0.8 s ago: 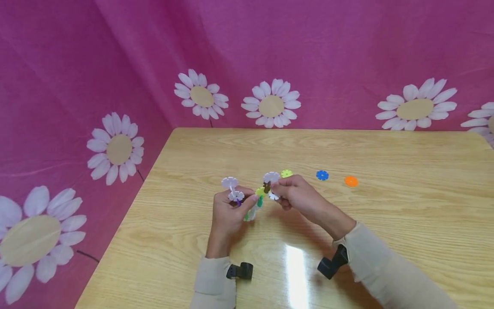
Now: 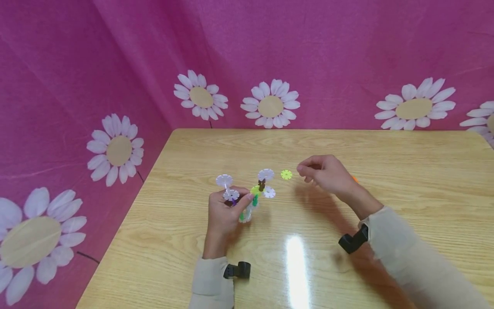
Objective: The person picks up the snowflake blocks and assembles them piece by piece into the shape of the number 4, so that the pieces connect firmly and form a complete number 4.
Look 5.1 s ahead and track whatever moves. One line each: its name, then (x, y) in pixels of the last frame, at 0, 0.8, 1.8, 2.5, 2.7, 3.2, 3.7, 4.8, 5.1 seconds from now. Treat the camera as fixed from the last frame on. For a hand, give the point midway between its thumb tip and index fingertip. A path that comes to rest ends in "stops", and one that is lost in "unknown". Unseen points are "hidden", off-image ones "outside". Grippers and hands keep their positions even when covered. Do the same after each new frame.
multicolored snowflake block assembly: (249, 197) (250, 198) (248, 197) (247, 197) (247, 197) (252, 196) (254, 196) (259, 197) (263, 197)
blue snowflake block: hidden hidden (320, 175) (319, 177) (315, 179) (305, 184) (291, 193) (288, 198) (288, 199)
left hand: (255, 192) (255, 194) (254, 194) (251, 193) (253, 193) (257, 193) (260, 193) (265, 193) (266, 193)
right hand: (299, 168) (316, 168) (320, 177) (316, 182) (312, 183) (303, 187) (290, 192) (287, 198) (287, 199)

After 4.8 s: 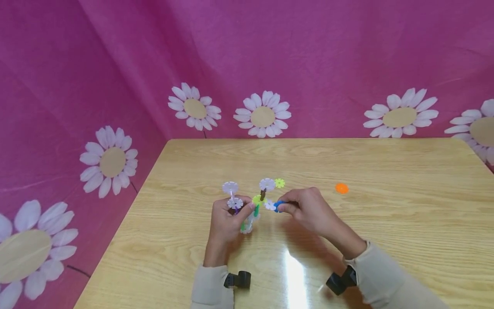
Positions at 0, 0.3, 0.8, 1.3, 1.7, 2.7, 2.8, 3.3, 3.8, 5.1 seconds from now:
multicolored snowflake block assembly: (252, 204) (255, 205) (257, 204) (257, 206) (259, 203) (260, 193) (261, 195) (266, 198) (269, 201) (274, 216)
blue snowflake block: (279, 205) (279, 206) (279, 206) (282, 206) (285, 199) (279, 184) (282, 184) (280, 180) (278, 185) hidden
left hand: (257, 201) (258, 201) (260, 201) (262, 202) (263, 200) (261, 192) (263, 192) (271, 199) (268, 207) (269, 209)
right hand: (278, 205) (279, 206) (279, 205) (282, 204) (285, 199) (271, 200) (268, 200) (272, 196) (277, 197) (277, 212)

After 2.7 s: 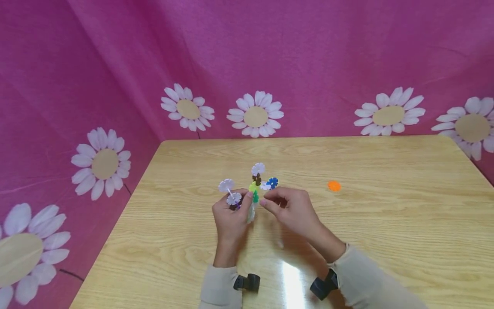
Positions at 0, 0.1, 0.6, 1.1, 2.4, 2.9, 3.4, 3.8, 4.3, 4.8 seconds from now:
multicolored snowflake block assembly: (253, 192) (255, 193) (260, 196) (263, 200) (268, 214) (270, 216) (265, 213) (264, 210) stops
blue snowflake block: (272, 183) (275, 182) (273, 179) (271, 184) hidden hidden (238, 208) (237, 207) stops
left hand: (254, 191) (256, 191) (265, 198) (262, 205) (262, 207) (260, 205) (256, 201) stops
right hand: (264, 198) (262, 198) (265, 195) (271, 196) (270, 211) (270, 211) (292, 196) (317, 179) (329, 179) (331, 182)

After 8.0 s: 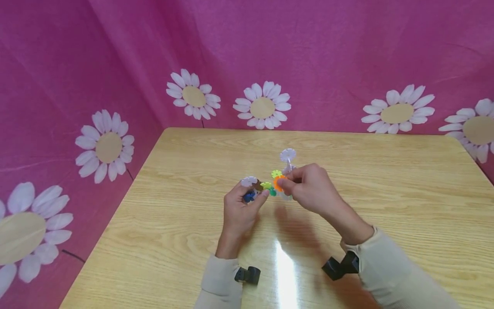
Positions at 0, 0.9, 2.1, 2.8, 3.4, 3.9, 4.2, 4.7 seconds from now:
multicolored snowflake block assembly: (269, 188) (270, 189) (270, 191) (266, 191) (256, 191) (248, 196) stops
blue snowflake block: (249, 197) (252, 198) (253, 200) (240, 198) (228, 198) (221, 203) stops
orange snowflake block: (279, 183) (278, 184) (278, 190) (264, 184) (252, 184) (244, 190) (243, 192) (243, 194)
left hand: (269, 188) (272, 191) (272, 193) (261, 189) (249, 190) (241, 195) stops
right hand: (282, 186) (281, 187) (280, 192) (280, 191) (293, 180) (288, 171) (284, 170) (281, 174)

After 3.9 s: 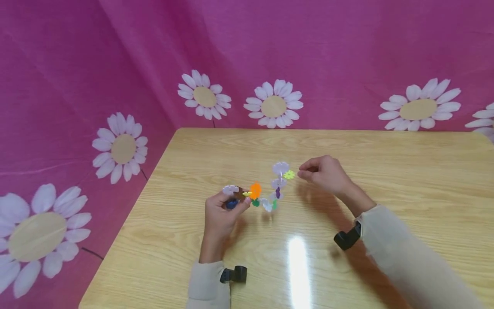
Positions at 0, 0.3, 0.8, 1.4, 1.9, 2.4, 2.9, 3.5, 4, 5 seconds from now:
multicolored snowflake block assembly: (259, 197) (259, 199) (259, 201) (258, 201) (262, 198) (263, 194) (266, 192) (268, 191) (270, 192) (274, 195)
blue snowflake block: (232, 204) (231, 206) (229, 207) (228, 207) (233, 204) (235, 201) (239, 199) (241, 199) (243, 200) (246, 202)
orange snowflake block: (255, 191) (254, 193) (254, 195) (253, 194) (259, 193) (261, 187) (264, 185) (267, 186) (268, 186) (273, 189)
yellow-green snowflake block: (289, 174) (289, 174) (289, 174) (290, 173) (296, 173) (300, 178) (295, 181) (283, 183) stops
left hand: (252, 196) (251, 197) (250, 197) (250, 197) (254, 196) (257, 192) (260, 190) (263, 189) (264, 190) (268, 193)
right hand: (300, 171) (296, 170) (292, 174) (292, 175) (300, 178) (306, 181) (299, 184) (290, 184) stops

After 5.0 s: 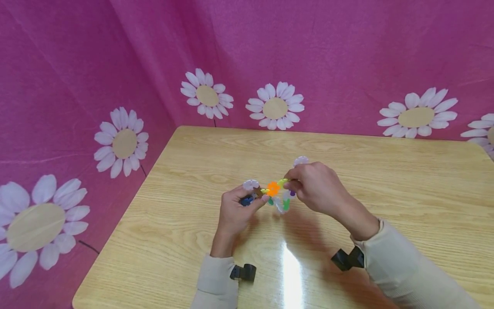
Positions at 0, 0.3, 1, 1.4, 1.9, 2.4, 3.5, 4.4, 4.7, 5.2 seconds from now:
multicolored snowflake block assembly: (274, 195) (275, 196) (277, 196) (276, 195) (272, 190) (273, 185) (289, 183) (294, 194) (299, 196) (298, 190)
blue snowflake block: (246, 201) (248, 202) (249, 201) (247, 199) (243, 197) (245, 197) (268, 202) (289, 225) (299, 228) (297, 218)
orange snowflake block: (273, 189) (274, 190) (276, 190) (275, 189) (269, 185) (270, 181) (292, 182) (305, 196) (312, 197) (311, 193)
yellow-green snowflake block: (283, 183) (283, 183) (283, 184) (282, 182) (280, 178) (280, 175) (304, 172) (309, 185) (314, 186) (314, 181)
left hand: (268, 193) (270, 195) (272, 195) (270, 194) (266, 189) (267, 187) (283, 189) (262, 182) (268, 190) (267, 186)
right hand: (288, 184) (289, 183) (291, 185) (286, 184) (286, 180) (293, 176) (298, 180) (309, 194) (314, 194) (315, 187)

